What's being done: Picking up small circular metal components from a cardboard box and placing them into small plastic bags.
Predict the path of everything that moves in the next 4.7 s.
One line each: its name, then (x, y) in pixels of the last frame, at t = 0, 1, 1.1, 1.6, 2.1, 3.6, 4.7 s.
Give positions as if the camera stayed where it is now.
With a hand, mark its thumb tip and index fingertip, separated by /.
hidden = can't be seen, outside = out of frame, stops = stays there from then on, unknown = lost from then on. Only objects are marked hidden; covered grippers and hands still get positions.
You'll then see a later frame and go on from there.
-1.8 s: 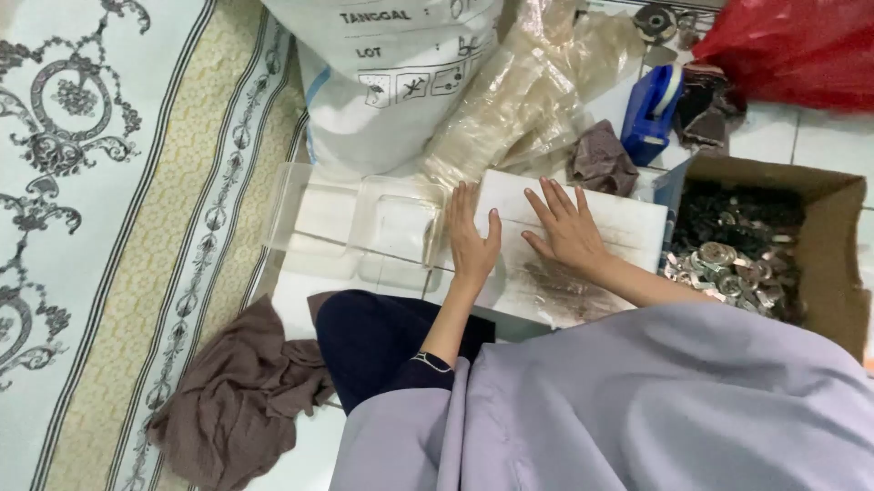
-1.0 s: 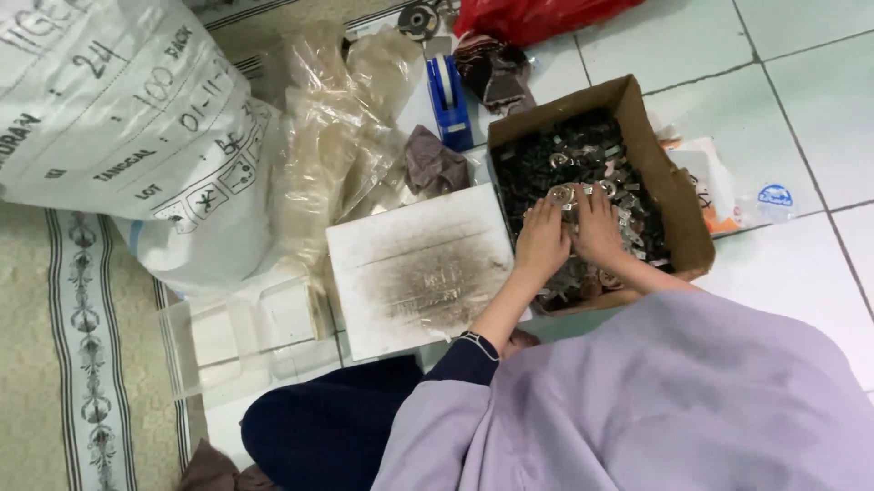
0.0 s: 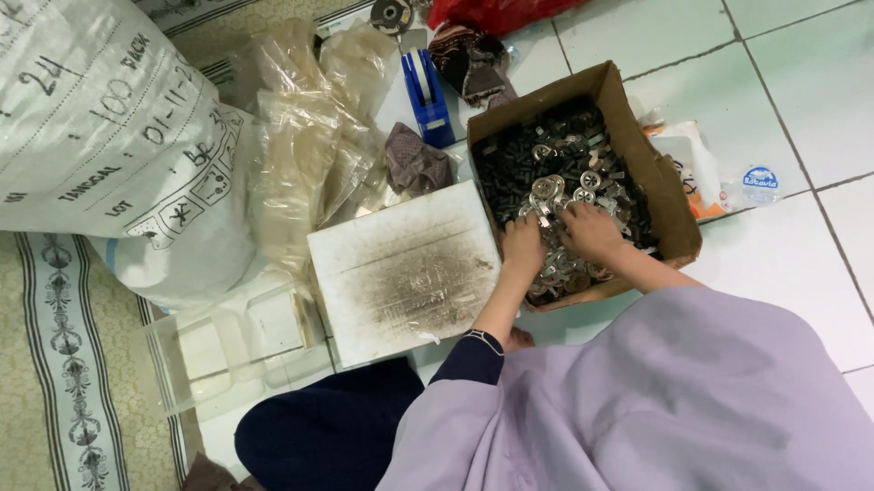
small round metal disc: hidden (557, 202) (560, 205) (514, 194) (454, 215) stops
left hand: (538, 245)/(532, 220) (532, 230)/(531, 211) (532, 230)/(532, 212) (503, 206)/(504, 195) (438, 224)/(438, 217) (541, 222)/(535, 193) (531, 222)/(535, 209)
right hand: (563, 234)/(566, 217) (560, 219)/(556, 194) (559, 223)/(556, 200) (517, 199)/(514, 186) (462, 216)/(460, 211) (560, 227)/(549, 199) (539, 220)/(534, 205)

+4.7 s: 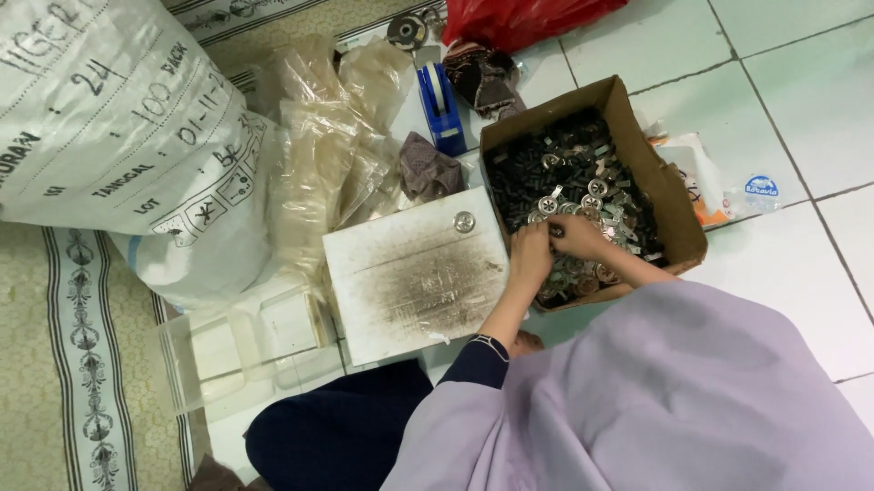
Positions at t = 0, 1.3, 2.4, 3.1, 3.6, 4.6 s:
small round metal disc: (556, 229) (541, 208) (438, 241) (438, 246) (436, 239) (436, 239)
left hand: (541, 242)/(545, 229) (538, 226)/(536, 214) (444, 263)/(435, 247) (443, 260)/(437, 247) (439, 259)/(429, 240) (550, 253)/(551, 242)
right hand: (549, 239)/(544, 225) (544, 204)/(544, 196) (443, 245)/(436, 229) (469, 248)/(464, 232) (485, 243)/(478, 222) (569, 254)/(569, 238)

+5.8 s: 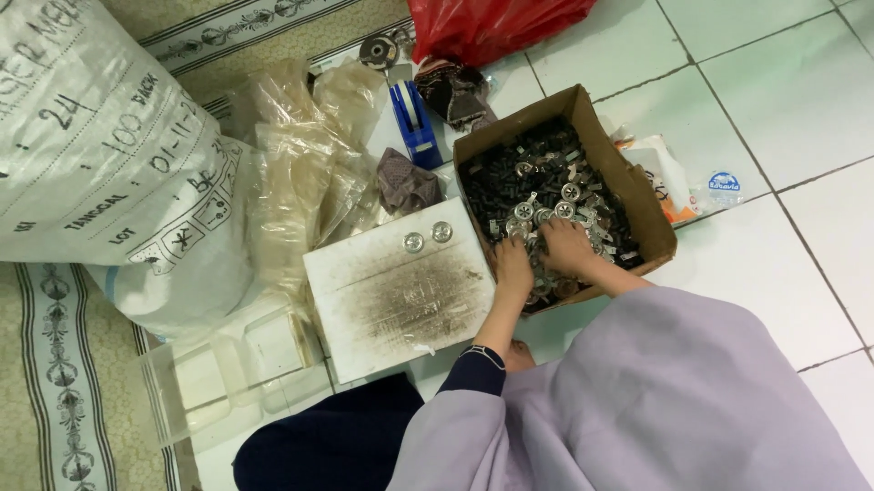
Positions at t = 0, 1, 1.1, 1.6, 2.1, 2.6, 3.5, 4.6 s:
small round metal disc: hidden (527, 231) (528, 231) (516, 224) (394, 266) (383, 266) stops
left hand: (517, 257)/(517, 238) (525, 241)/(518, 234) (529, 242)/(520, 235) (519, 231)/(512, 224) (388, 270)/(390, 264) (396, 285)/(386, 265) (404, 286)/(391, 264) (497, 249)/(489, 226)
right hand: (540, 257)/(544, 232) (535, 236)/(534, 226) (534, 236)/(533, 230) (520, 213)/(514, 210) (407, 269)/(404, 266) (400, 273)/(392, 269) (428, 283)/(409, 257) (541, 241)/(544, 207)

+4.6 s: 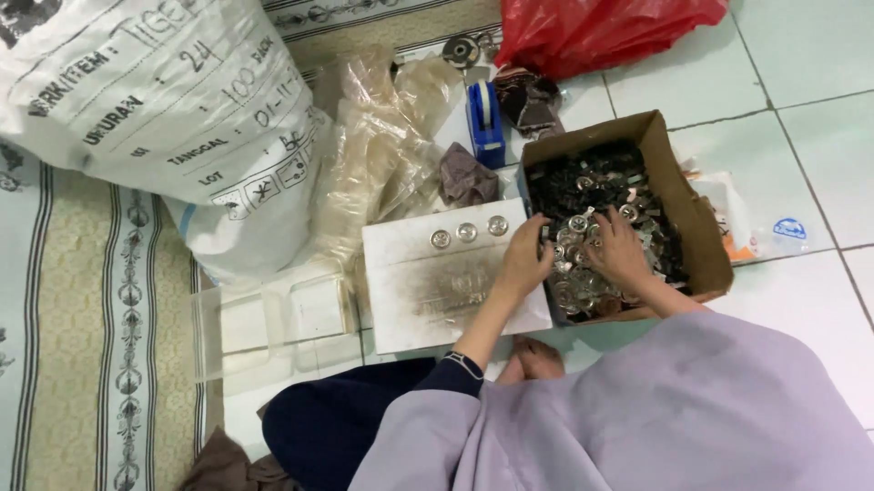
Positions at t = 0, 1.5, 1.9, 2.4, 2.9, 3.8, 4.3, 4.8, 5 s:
small round metal disc: hidden (571, 238) (507, 241) (501, 255) (499, 256) (497, 247) stops
left hand: (549, 243)/(546, 219) (570, 241)/(571, 233) (501, 246)/(500, 242) (497, 279)/(494, 258) (495, 278)/(492, 258) (597, 262)/(600, 238) (561, 268)/(561, 258) (569, 255)/(575, 234) (563, 238)/(559, 226)
right hand: (588, 247)/(598, 214) (574, 237)/(568, 240) (516, 244)/(519, 240) (507, 258)/(511, 245) (505, 273)/(498, 260) (587, 267)/(584, 247) (584, 269)/(580, 255) (580, 246)/(574, 241) (570, 234)/(569, 236)

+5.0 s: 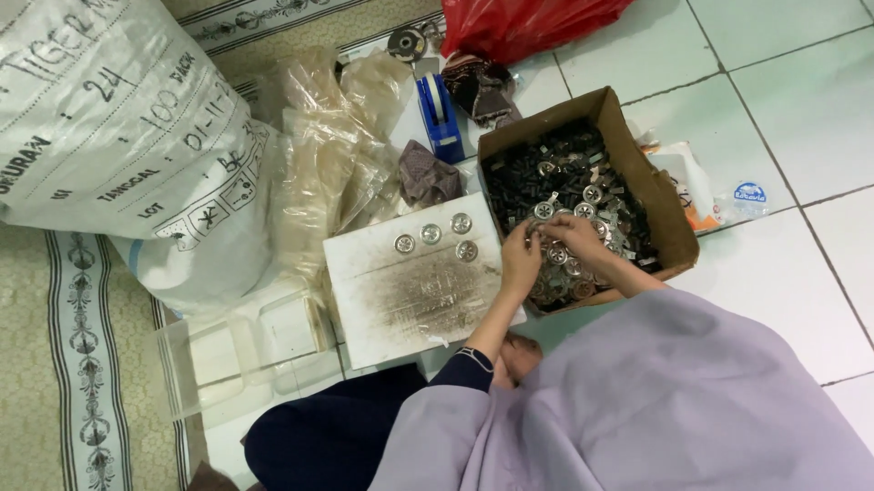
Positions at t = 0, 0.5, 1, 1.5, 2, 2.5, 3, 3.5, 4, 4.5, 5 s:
small round metal disc: (535, 228) (436, 270) (439, 271) (440, 271) (437, 262) stops
small round metal disc: hidden hidden hidden hidden hidden hidden hidden hidden (548, 233) (535, 228) (427, 263)
left hand: (533, 233)/(529, 220) (432, 277)/(428, 268) (441, 283)/(436, 271) (439, 285)/(439, 269) (440, 282)/(439, 265) (580, 247)/(576, 223) (548, 268)/(545, 244) (543, 270)/(542, 247) (543, 248)/(547, 236) (530, 235)/(522, 220) (419, 269)/(414, 265)
right hand: (541, 227)/(541, 228) (447, 279)/(441, 267) (452, 279)/(451, 267) (463, 284)/(450, 266) (494, 252)/(490, 229) (570, 247)/(567, 224) (573, 251)/(572, 235) (567, 250)/(561, 230) (555, 230)/(554, 226) (547, 220)/(539, 225) (437, 271)/(435, 264)

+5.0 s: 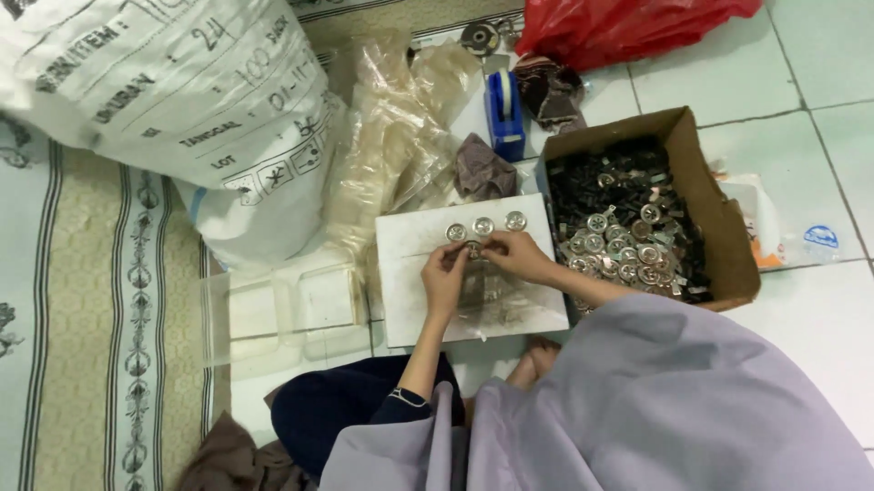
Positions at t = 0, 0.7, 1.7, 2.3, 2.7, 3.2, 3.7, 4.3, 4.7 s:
small round metal disc: hidden hidden hidden hidden hidden hidden (609, 251) (539, 231) (513, 274)
left hand: (469, 250)/(464, 245) (476, 270)/(470, 259) (472, 266)/(466, 243) (471, 261)/(457, 244) (602, 251)/(602, 226) (579, 278)/(583, 257) (601, 254)/(602, 247) (531, 231)/(537, 225) (507, 280)/(507, 269)
right hand: (485, 256)/(483, 248) (493, 272)/(478, 259) (495, 260)/(489, 239) (559, 242)/(555, 218) (616, 269)/(620, 230) (609, 282)/(611, 259) (604, 263)/(607, 245) (550, 237)/(547, 232) (529, 281)/(525, 277)

